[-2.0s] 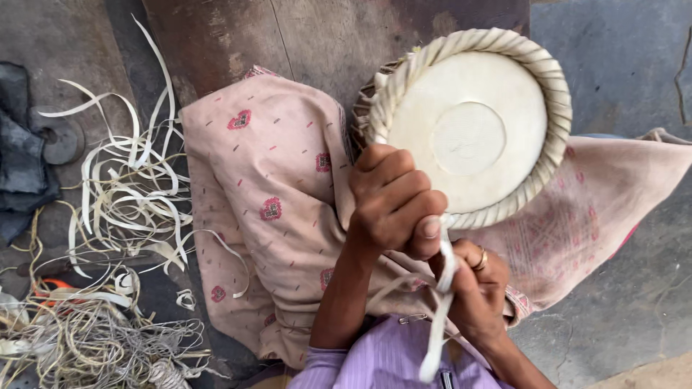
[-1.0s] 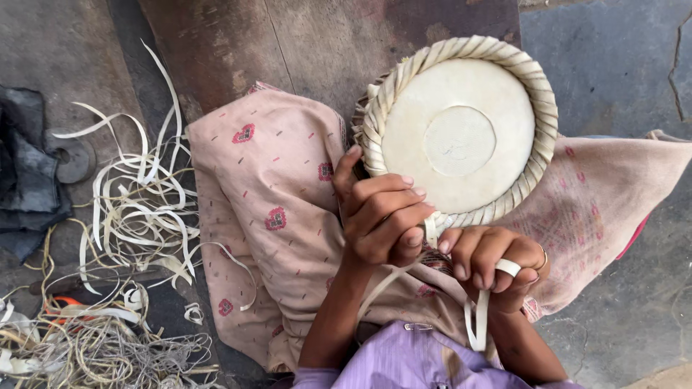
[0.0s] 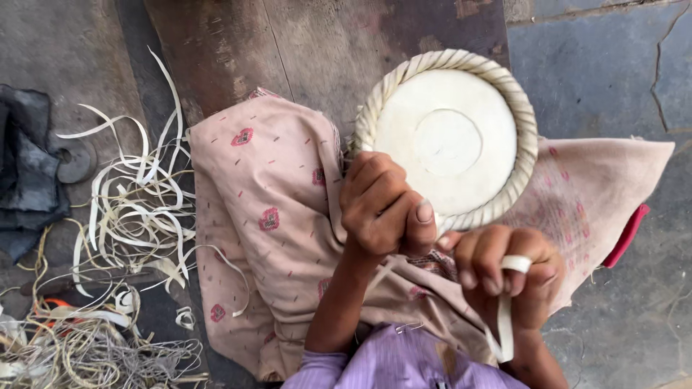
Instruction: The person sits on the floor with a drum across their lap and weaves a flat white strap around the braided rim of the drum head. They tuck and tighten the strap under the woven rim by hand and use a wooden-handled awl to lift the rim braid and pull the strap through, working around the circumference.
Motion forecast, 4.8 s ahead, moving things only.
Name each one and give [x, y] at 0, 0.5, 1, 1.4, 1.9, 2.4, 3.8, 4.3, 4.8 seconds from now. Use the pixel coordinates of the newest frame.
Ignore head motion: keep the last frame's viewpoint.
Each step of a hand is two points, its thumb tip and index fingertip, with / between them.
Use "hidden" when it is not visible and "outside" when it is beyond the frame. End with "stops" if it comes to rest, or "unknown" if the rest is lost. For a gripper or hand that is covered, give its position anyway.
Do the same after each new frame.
hand drum with braided rim: [447, 142] [442, 140] [413, 117] [432, 122] [452, 132] [473, 152] [458, 147] [465, 171] [482, 177]
flat white strap: [515, 265] [538, 214] [489, 169] [521, 220] [587, 286] [642, 247] [547, 212] [516, 227] [554, 239]
flat white strap: [382, 272] [377, 291] [407, 264] [409, 225] [438, 215] hidden [441, 260] [452, 279] [472, 283]
left hand: [424, 199]/[413, 203] [427, 212]/[430, 197] [389, 210]/[397, 209] [429, 223]/[401, 210] [446, 216]/[446, 221] [470, 236]/[480, 240] [439, 237]/[435, 238] [455, 243]/[439, 261] [462, 242]/[440, 266]
right hand: [554, 277]/[508, 295] [553, 217]/[522, 221] [518, 174]/[491, 186] [555, 227]/[532, 239] [679, 321]/[636, 328] [635, 344]/[547, 317] [472, 236]/[480, 233] [501, 266]/[504, 268] [510, 291]/[518, 280]

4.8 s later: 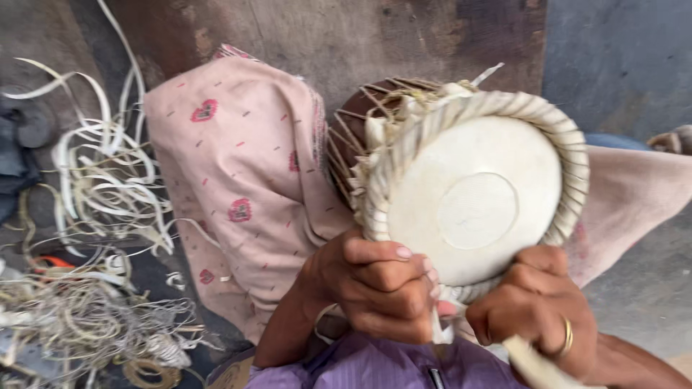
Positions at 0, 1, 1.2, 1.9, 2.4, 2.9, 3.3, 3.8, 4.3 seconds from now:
hand drum with braided rim: [474, 200] [427, 206] [418, 179] [417, 159] [420, 116] [410, 123] [415, 115] stops
flat white strap: [530, 362] [461, 121] stops
flat white strap: [440, 326] [382, 314] [271, 335] [305, 282] [331, 286] [321, 301] [351, 300] [345, 295] [371, 312]
wooden-handled awl: hidden hidden hidden hidden [504, 271] [451, 280] [447, 286] [449, 288] [441, 307]
left hand: [435, 283]/[405, 310] [405, 302]/[398, 269] [401, 255]/[398, 266] [416, 241]/[399, 230] [429, 215]/[405, 190] [382, 199]/[389, 180] [377, 189]/[390, 177] [381, 194]/[396, 180] [388, 219]/[390, 185]
right hand: [483, 335]/[492, 330] [517, 277]/[514, 280] [513, 271]/[510, 275] [551, 297]/[557, 292] [493, 275]/[520, 252] [436, 297]/[473, 266] [439, 303]/[468, 277] [441, 306]/[467, 276] [438, 312]/[464, 287]

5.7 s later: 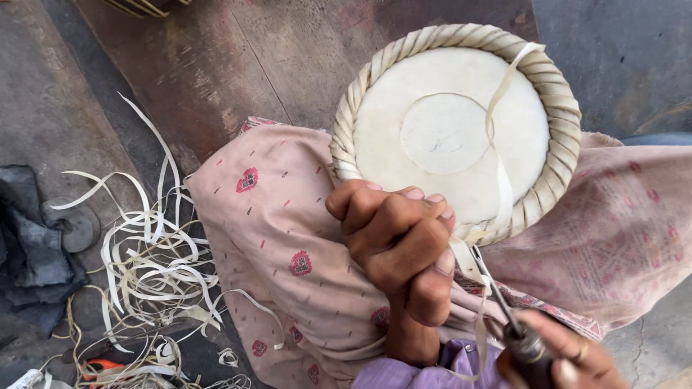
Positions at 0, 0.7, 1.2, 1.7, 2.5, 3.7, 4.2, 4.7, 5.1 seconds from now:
hand drum with braided rim: [450, 134] [477, 153] [423, 147] [491, 157] [559, 170] [489, 154] [496, 158] [482, 152] [499, 169]
flat white strap: [476, 281] [494, 308] [416, 302] [506, 319] [553, 333] [478, 306] [505, 312] [504, 296] [523, 311]
wooden-handled awl: [524, 344] [596, 364] [429, 293] outside outside [498, 307] [505, 329] [491, 316] [480, 326]
left hand: [442, 260]/[442, 227] [451, 290]/[449, 251] [392, 283]/[402, 255] [462, 303]/[465, 259] [519, 313]/[518, 277] [444, 300]/[448, 257] [460, 294]/[464, 256] [455, 299]/[467, 252] [477, 295]/[478, 262]
right hand: [569, 364]/[523, 316] [596, 383]/[576, 379] [375, 243]/[396, 240] outside/[515, 388] [530, 384]/[499, 344] [496, 320]/[497, 287] [499, 321]/[518, 299] [503, 335]/[502, 298] [512, 328]/[471, 298]

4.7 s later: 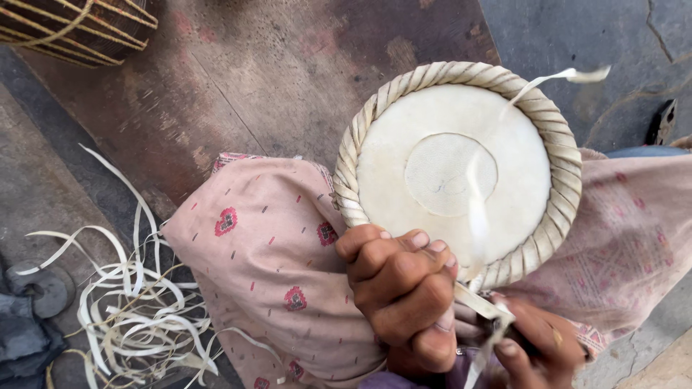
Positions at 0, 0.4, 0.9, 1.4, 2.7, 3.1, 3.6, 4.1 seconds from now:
hand drum with braided rim: [454, 175] [469, 183] [514, 228] stops
flat white strap: [497, 313] [518, 327] [454, 312] [479, 344] [478, 342] [467, 345] outside [568, 326]
wooden-handled awl: [489, 324] [478, 329] [526, 306] [504, 278] [534, 305] stops
left hand: [449, 324]/[455, 270] [471, 317]/[467, 279] [505, 344]/[527, 336] outside outside/[452, 382] outside/[506, 387] outside [544, 335]/[548, 335]
right hand: [504, 338]/[497, 301] [512, 328]/[467, 303] [512, 306]/[506, 283] [525, 291]/[503, 257] [500, 360]/[483, 368] [510, 375]/[500, 352] [622, 345]/[628, 312] [629, 309]/[649, 281]

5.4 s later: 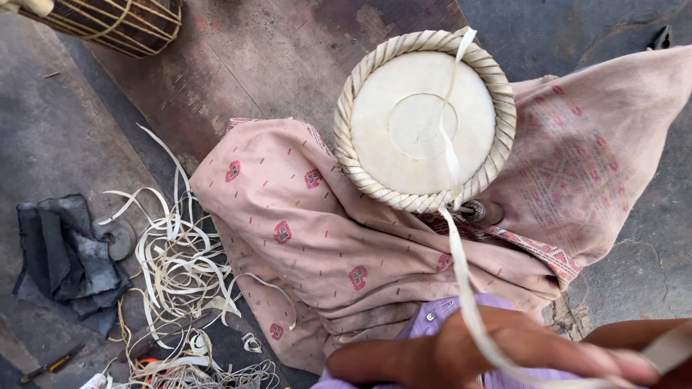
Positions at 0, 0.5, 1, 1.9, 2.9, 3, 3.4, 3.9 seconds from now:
flat white strap: [472, 319] [492, 277] [493, 312] [478, 237] [467, 237] [467, 263] [456, 264] [458, 265]
left hand: outside/[581, 380] [443, 289]/[429, 231] [478, 272]/[494, 261] [470, 243]/[448, 241] [468, 233]/[451, 229] [464, 233]/[450, 233] [421, 217]/[411, 211] [418, 214]/[411, 207]
right hand: [613, 238]/[626, 225] [533, 270]/[545, 251] [492, 280]/[504, 235] [499, 237]/[500, 219] [474, 238]/[494, 215] [475, 238]/[488, 220] [476, 227]/[491, 219] [473, 223]/[481, 212]

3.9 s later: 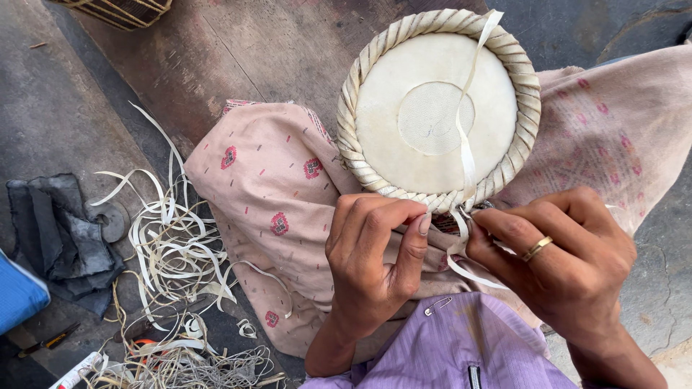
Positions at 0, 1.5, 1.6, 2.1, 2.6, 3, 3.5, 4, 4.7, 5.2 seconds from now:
hand drum with braided rim: [437, 116] [429, 112] [424, 99] [433, 94] [473, 105] [469, 94] [373, 91] [432, 126] [438, 129] [440, 121]
flat white strap: [463, 270] [540, 283] [508, 205] [491, 323] [496, 279] [476, 331] [235, 160] [311, 132] [336, 167] [475, 224]
wooden-handled awl: [483, 207] [492, 228] [480, 245] [481, 225] [479, 249] [507, 287] [637, 244] hidden hidden hidden
left hand: [423, 216]/[416, 208] [431, 176]/[427, 164] [421, 156]/[418, 150] [430, 148]/[426, 142] [471, 175]/[456, 159] [449, 143]/[428, 126] [354, 185]/[356, 163] [413, 196]/[417, 182] [403, 225]/[377, 170] [439, 188]/[434, 189]
right hand: [481, 225]/[491, 216] [495, 260]/[483, 229] [473, 272]/[468, 236] [455, 239]/[477, 208] [463, 270]/[474, 264] [507, 299]/[513, 286] outside/[689, 220] [565, 201]/[584, 192] [537, 194]/[547, 173] [506, 237]/[509, 238]

